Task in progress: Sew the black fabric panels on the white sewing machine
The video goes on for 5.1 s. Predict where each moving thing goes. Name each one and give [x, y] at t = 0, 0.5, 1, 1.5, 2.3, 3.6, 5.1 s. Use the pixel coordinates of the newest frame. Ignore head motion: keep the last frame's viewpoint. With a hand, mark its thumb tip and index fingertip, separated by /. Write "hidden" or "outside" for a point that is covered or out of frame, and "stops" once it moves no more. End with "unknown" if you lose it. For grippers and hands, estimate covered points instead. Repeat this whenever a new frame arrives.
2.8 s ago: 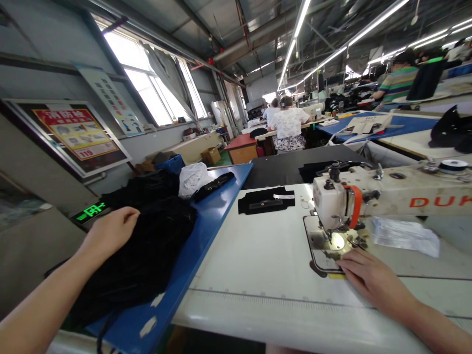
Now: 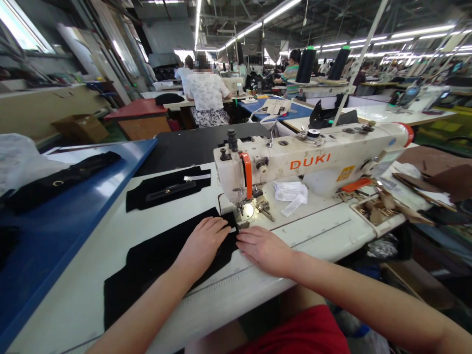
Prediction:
black fabric panel: [168, 267] [170, 269] [172, 266] [171, 266] [171, 265] [187, 246] [133, 285]
white label strip: [224, 230] [221, 226] [225, 230] [225, 228] [226, 228] [225, 217] [190, 249]
left hand: [220, 234]/[232, 231] [221, 230]/[231, 226] [227, 233]/[232, 233] [226, 233]/[233, 232] [225, 237]/[233, 232] [239, 228]/[243, 217] [135, 295]/[158, 267]
right hand: [240, 253]/[236, 249] [241, 253]/[237, 249] [242, 252]/[237, 249] [242, 252]/[237, 248] [242, 250]/[236, 248] [246, 219]/[247, 221] [249, 224]/[246, 228]

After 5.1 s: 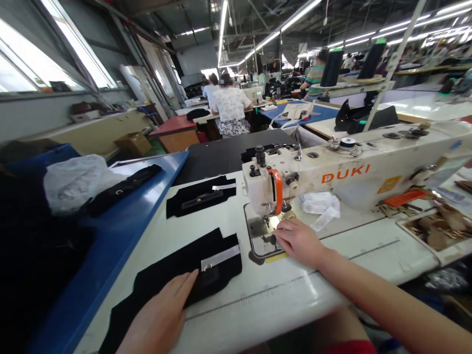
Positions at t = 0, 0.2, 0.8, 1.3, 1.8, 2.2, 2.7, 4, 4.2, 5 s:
black fabric panel: [176, 288] [161, 200] [197, 200] stops
black fabric panel: hidden hidden hidden outside [64, 298] [192, 269] [206, 264] stops
white label strip: [221, 258] [220, 230] [218, 184] stops
white label strip: [324, 219] [324, 219] [324, 219] [324, 219] [324, 219] [322, 220] [319, 221] [254, 244] [249, 240] [250, 234]
left hand: [176, 297]/[194, 273] [160, 208]/[166, 195] [118, 237]/[111, 217] outside [161, 262]/[169, 252] [242, 243]/[244, 240] [255, 254]/[254, 239] [257, 252]/[264, 248] [255, 245]/[261, 246] [255, 239]/[262, 239]
right hand: [277, 236]/[274, 240] [277, 236]/[273, 240] [278, 241]/[272, 242] [278, 242]/[273, 242] [278, 239]/[273, 243] [309, 228]/[300, 225] [319, 220]/[320, 224] [262, 242]/[258, 237] [270, 236]/[264, 233] [272, 259]/[266, 254]

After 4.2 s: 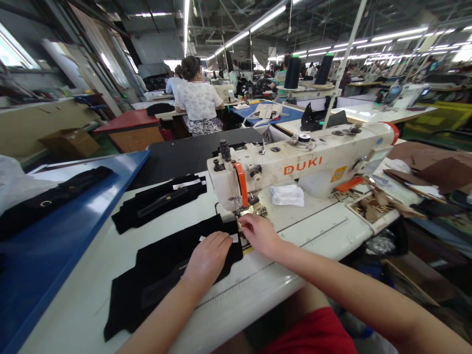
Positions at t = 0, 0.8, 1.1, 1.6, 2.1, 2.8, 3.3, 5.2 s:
black fabric panel: [172, 271] [173, 272] [172, 271] [172, 271] [176, 271] [185, 261] [184, 260] [150, 206]
white label strip: [220, 239] [221, 233] [221, 233] [222, 233] [221, 237] [226, 227] [226, 227] hidden
left hand: [226, 243]/[234, 243] [227, 237]/[234, 236] [227, 238]/[234, 236] [228, 240]/[238, 236] [233, 245]/[238, 232] [239, 235]/[244, 223] [239, 235]/[243, 224] [148, 214]/[142, 203]
right hand: [242, 232]/[236, 230] [244, 254]/[238, 251] [244, 253]/[238, 251] [244, 254]/[238, 252] [242, 237]/[241, 237] [245, 226]/[246, 229] [246, 229]/[247, 231] [249, 235]/[244, 240]

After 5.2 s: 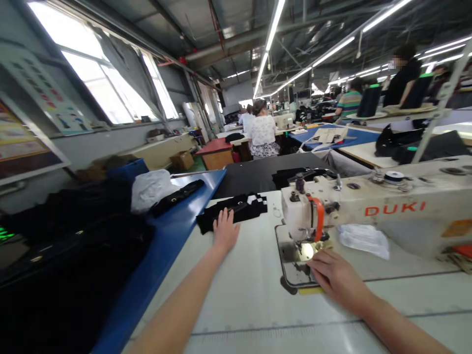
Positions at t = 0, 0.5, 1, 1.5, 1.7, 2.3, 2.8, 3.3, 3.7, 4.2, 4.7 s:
black fabric panel: hidden hidden [59, 233] [212, 284] [234, 277] [244, 272] [245, 273] [250, 277] stops
white label strip: hidden hidden hidden hidden hidden hidden [362, 234] [312, 251] [290, 264] [286, 253] [284, 253]
right hand: [313, 265]/[307, 269] [311, 272]/[304, 271] [313, 269]/[306, 272] [313, 265]/[309, 271] [333, 261]/[324, 260] [364, 242]/[362, 245] [359, 240]/[358, 246] [319, 261]/[321, 266] [305, 263]/[302, 264] [306, 287]/[300, 281] [307, 286]/[300, 281]

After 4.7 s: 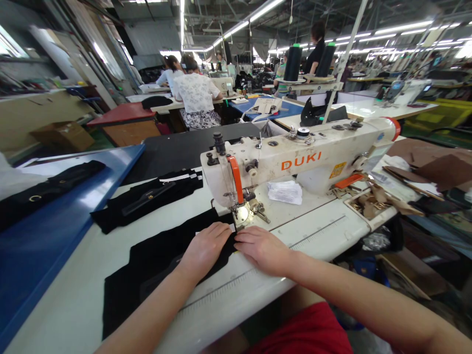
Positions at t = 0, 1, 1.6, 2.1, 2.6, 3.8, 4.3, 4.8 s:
black fabric panel: [167, 269] [169, 268] [178, 256] [178, 254] [178, 253] [94, 177] [146, 199] [146, 199]
white label strip: [217, 230] [217, 233] [222, 223] [221, 221] [220, 217] [126, 142] hidden hidden
left hand: [224, 235]/[231, 234] [228, 240]/[234, 232] [235, 231]/[238, 222] [235, 230]/[237, 220] [233, 226]/[235, 217] [115, 180]/[122, 172] outside unknown
right hand: [239, 251]/[233, 250] [238, 235]/[237, 235] [241, 224]/[241, 226] [242, 225]/[241, 226] [242, 224]/[243, 227] [244, 230]/[239, 234] stops

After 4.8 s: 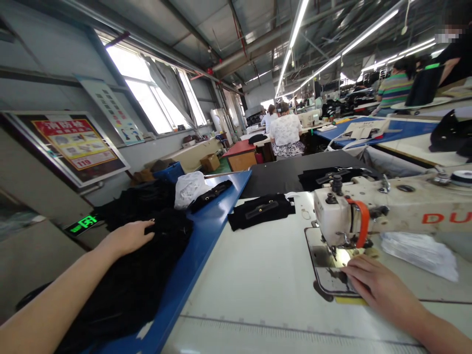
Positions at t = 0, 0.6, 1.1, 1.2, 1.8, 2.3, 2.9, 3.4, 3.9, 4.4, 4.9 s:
black fabric panel: hidden [142, 220] [252, 289] [259, 288] [280, 279] [280, 271] [284, 274] [282, 279] [279, 269] [275, 268] [274, 270]
white label strip: hidden hidden hidden hidden hidden hidden [422, 249] [333, 272] [314, 249] [315, 258] [316, 257]
right hand: [350, 274]/[340, 274] [349, 272]/[341, 275] [350, 268]/[344, 273] [349, 267]/[345, 271] [413, 258]/[400, 253] [424, 256]/[420, 261] [414, 258]/[407, 261] [343, 281]/[338, 278] [340, 304]/[329, 287] [343, 302]/[332, 291] [343, 301]/[332, 289]

